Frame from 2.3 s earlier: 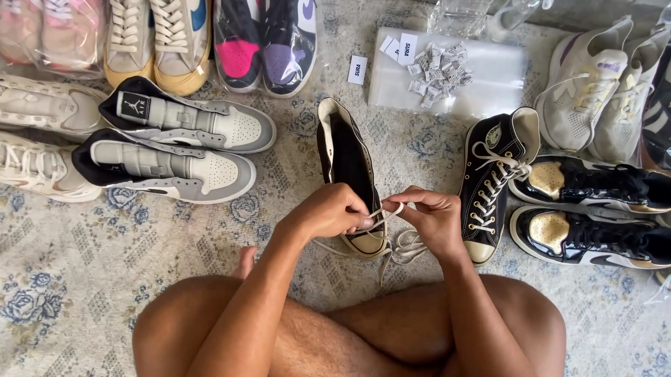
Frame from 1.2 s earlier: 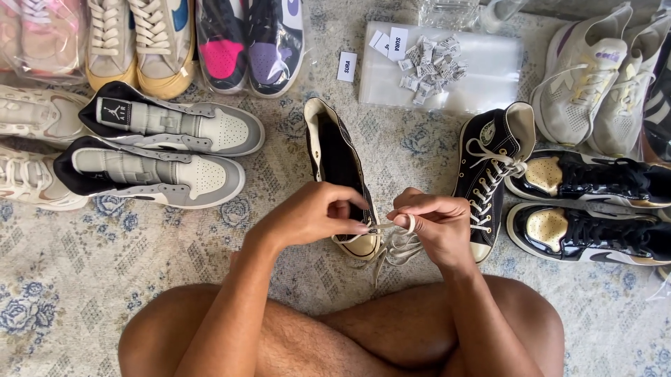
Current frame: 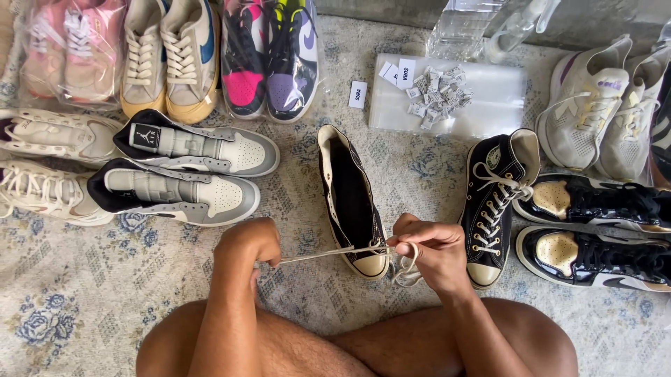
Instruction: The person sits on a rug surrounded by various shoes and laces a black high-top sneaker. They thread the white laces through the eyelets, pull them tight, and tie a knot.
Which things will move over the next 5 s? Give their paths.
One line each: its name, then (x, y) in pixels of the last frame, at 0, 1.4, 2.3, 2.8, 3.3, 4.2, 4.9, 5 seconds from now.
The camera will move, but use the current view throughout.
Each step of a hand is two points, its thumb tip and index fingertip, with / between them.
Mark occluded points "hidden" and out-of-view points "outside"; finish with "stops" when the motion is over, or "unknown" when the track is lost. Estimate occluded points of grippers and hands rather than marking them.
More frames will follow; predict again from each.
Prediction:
white shoelace: (367, 249) (357, 245) (362, 231) (397, 241) (378, 235) (393, 239) stops
left hand: (272, 263)/(267, 259) (296, 260)/(293, 251) (291, 246)/(292, 239) (393, 228)/(394, 226) (383, 216)/(381, 231) (395, 230)/(393, 245) (367, 230)/(368, 229) (372, 232)/(373, 228)
right hand: (394, 249)/(401, 240) (382, 243)/(388, 235) (424, 214)/(430, 216) (396, 219)/(400, 221) (383, 218)/(388, 202) (398, 224)/(393, 217) (411, 209)/(415, 198) (402, 216)/(404, 204)

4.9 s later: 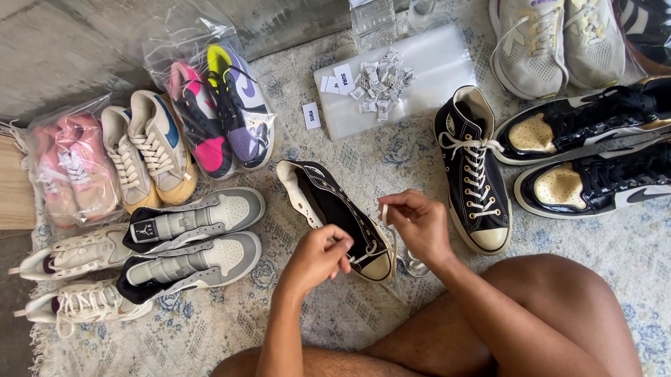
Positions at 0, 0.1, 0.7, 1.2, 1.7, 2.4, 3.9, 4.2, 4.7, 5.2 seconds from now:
white shoelace: (382, 247) (382, 247) (380, 253) (382, 252) (379, 252) (384, 257) (368, 258) (369, 257) (366, 247) (370, 244)
black high-top sneaker: (335, 215) (335, 215) (332, 214) (332, 215) (331, 215) (332, 213) (321, 224) (319, 225) (312, 224) (322, 245)
left hand: (349, 246)/(353, 243) (355, 246)/(358, 240) (362, 243)/(360, 236) (363, 243)/(365, 237) (366, 234)/(362, 242) (365, 242)/(364, 241) (324, 252)/(323, 264) (333, 251)/(332, 264) (333, 244)/(332, 245) (346, 251)/(345, 253)
right hand: (385, 210)/(384, 199) (380, 220)/(377, 208) (374, 230)/(374, 220) (376, 234)/(373, 223) (364, 233)/(366, 225) (365, 238)/(368, 228) (371, 234)/(368, 221) (376, 231)/(371, 219) (374, 221)/(372, 214) (376, 227)/(377, 215)

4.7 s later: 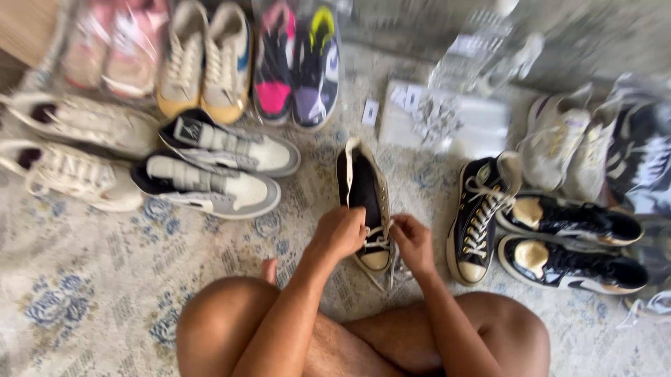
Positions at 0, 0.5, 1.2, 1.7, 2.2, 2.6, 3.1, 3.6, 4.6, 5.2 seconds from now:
white shoelace: (382, 244) (380, 244) (375, 250) (375, 250) (373, 252) (370, 255) (380, 247) (382, 241) (393, 243) (391, 244)
left hand: (361, 228)/(357, 230) (363, 241)/(360, 243) (352, 245)/(350, 243) (344, 244)/(343, 244) (345, 241)/(343, 241) (343, 240)/(340, 240) (301, 235)/(302, 239) (275, 239)/(272, 239) (359, 239)/(357, 243) (345, 247)/(342, 250)
right hand: (393, 227)/(391, 220) (387, 234)/(389, 225) (384, 242)/(389, 231) (390, 244)/(394, 233) (406, 272)/(400, 259) (422, 282)/(415, 265) (466, 261)/(460, 241) (477, 239)/(473, 225) (453, 237)/(449, 220) (449, 233)/(444, 218)

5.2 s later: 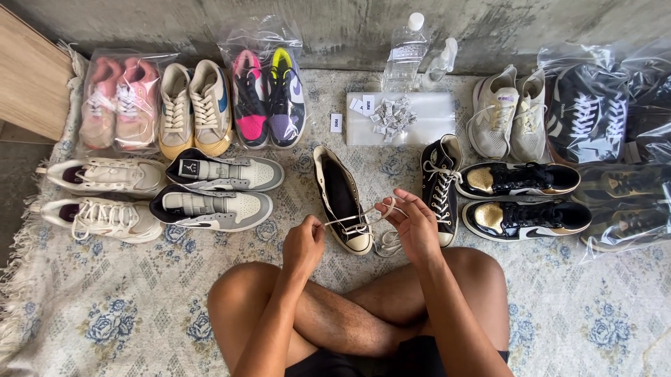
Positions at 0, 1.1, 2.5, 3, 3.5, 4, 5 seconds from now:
left hand: (322, 231)/(320, 233) (286, 240)/(285, 244) (340, 226)/(337, 229) (334, 217)/(331, 219) (320, 213)/(319, 216) (315, 229)/(313, 228) (330, 233)/(326, 237)
right hand: (402, 200)/(398, 190) (380, 210)/(383, 199) (370, 211)/(374, 206) (371, 213)/(375, 210) (372, 215)/(374, 211) (362, 220)/(367, 219) (366, 220)/(369, 217)

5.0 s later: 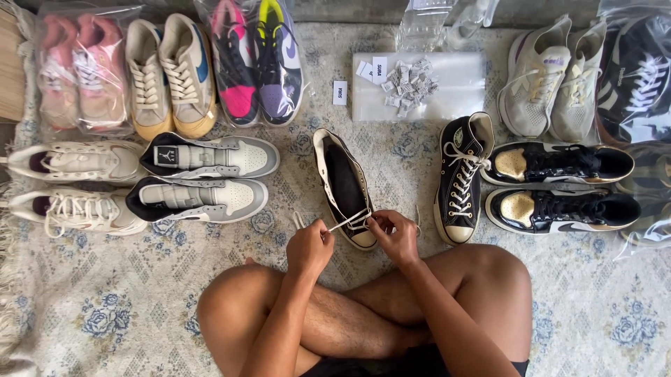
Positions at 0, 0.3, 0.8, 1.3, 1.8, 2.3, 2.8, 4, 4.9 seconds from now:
white shoelace: (352, 220) (352, 219) (352, 227) (363, 239) (371, 261) (382, 237) (390, 234) (392, 266) (380, 288)
black high-top sneaker: (344, 187) (344, 187) (344, 187) (344, 187) (344, 187) (337, 187) (344, 186) (350, 216) (350, 216)
left hand: (330, 235)/(326, 239) (329, 237)/(325, 241) (334, 253)/(332, 255) (381, 325)/(381, 325) (387, 308)/(389, 311) (367, 237)/(357, 247) (366, 241)/(363, 243) (347, 284)/(353, 292) (317, 339)/(328, 337)
right hand: (371, 220)/(374, 216) (370, 222)/(374, 217) (374, 226)/(376, 223) (366, 266)/(367, 274) (420, 257)/(412, 262) (547, 273)/(517, 310) (566, 251)/(538, 282) (532, 289)/(518, 319) (478, 272)/(477, 297)

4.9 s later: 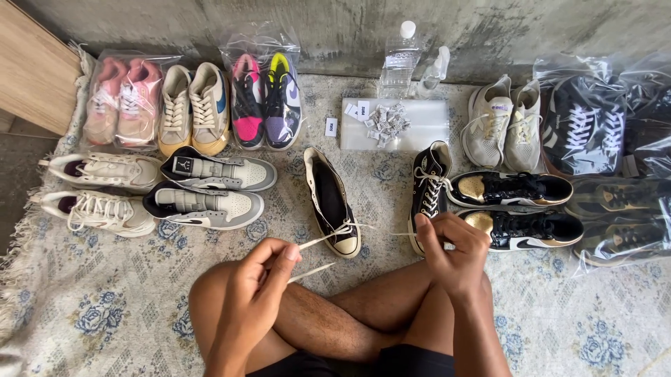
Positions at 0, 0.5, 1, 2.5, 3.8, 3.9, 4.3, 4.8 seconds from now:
white shoelace: (346, 227) (340, 227) (328, 221) (335, 228) (336, 225) stops
left hand: (295, 256)/(304, 263) (276, 241)/(285, 244) (265, 188)/(271, 196) (331, 226)/(327, 224) (322, 228)/(320, 230) (322, 228)/(320, 230) (323, 228)/(322, 231) (331, 241)/(329, 247)
right hand: (420, 220)/(422, 244) (436, 214)/(435, 236) (348, 220)/(355, 214) (338, 227)/(339, 232) (364, 221)/(364, 224) (366, 221)/(365, 224) (358, 227)/(361, 233) (374, 225)/(376, 231)

